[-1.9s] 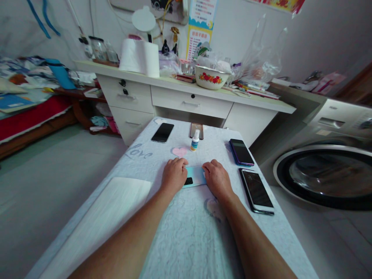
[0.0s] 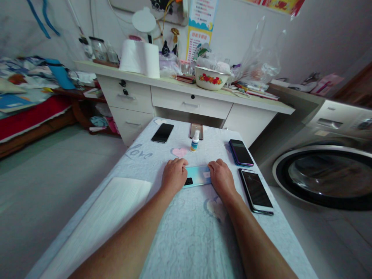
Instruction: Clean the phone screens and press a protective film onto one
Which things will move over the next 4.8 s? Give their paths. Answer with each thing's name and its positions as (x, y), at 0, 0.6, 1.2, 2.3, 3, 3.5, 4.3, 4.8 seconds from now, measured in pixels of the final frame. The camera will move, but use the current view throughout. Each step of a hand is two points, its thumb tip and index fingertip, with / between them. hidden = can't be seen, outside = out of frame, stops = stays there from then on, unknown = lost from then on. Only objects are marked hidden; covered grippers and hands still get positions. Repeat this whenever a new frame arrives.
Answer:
small blue scraper card: (209, 174) (200, 175) (204, 175) (213, 172) (203, 174) (206, 173) (211, 172) (213, 173)
right hand: (211, 166)/(208, 168) (200, 168)/(197, 172) (204, 167)/(201, 169) (215, 164)/(212, 166) (204, 167)/(202, 170) (195, 170)/(194, 174) (213, 165)/(209, 167) (216, 165)/(212, 167)

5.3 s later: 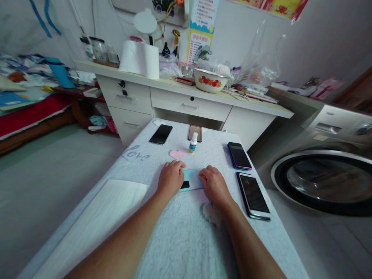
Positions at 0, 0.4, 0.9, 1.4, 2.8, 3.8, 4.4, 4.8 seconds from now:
small blue scraper card: (201, 181) (201, 180) (198, 181) (210, 177) (219, 182) (217, 178) (220, 184) (218, 184)
right hand: (201, 175)/(198, 178) (201, 173)/(198, 176) (199, 175)/(196, 177) (213, 170)/(209, 171) (222, 180)/(217, 181) (219, 175)/(214, 175) (223, 184)/(218, 186) (221, 184)/(216, 185)

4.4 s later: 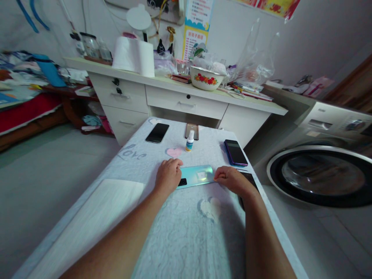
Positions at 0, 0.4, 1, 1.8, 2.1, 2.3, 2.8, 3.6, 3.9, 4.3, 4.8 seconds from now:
small blue scraper card: (216, 181) (214, 181) (210, 173) (212, 179) (213, 181) (214, 179) (211, 172) (209, 173) (206, 172) (207, 173) (207, 178)
right hand: (220, 180)/(215, 182) (217, 180)/(213, 181) (211, 167)/(206, 168) (215, 178)/(210, 179) (215, 182)/(212, 183) (218, 177)/(212, 178) (212, 166)/(208, 166) (211, 167)/(206, 167) (208, 167)/(203, 168) (208, 167)/(203, 167) (210, 175)/(205, 177)

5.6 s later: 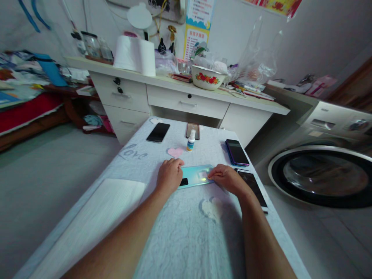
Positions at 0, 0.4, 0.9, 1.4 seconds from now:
right hand: (213, 177)/(208, 178) (211, 168)/(206, 169) (213, 167)/(208, 168) (216, 179)/(213, 181)

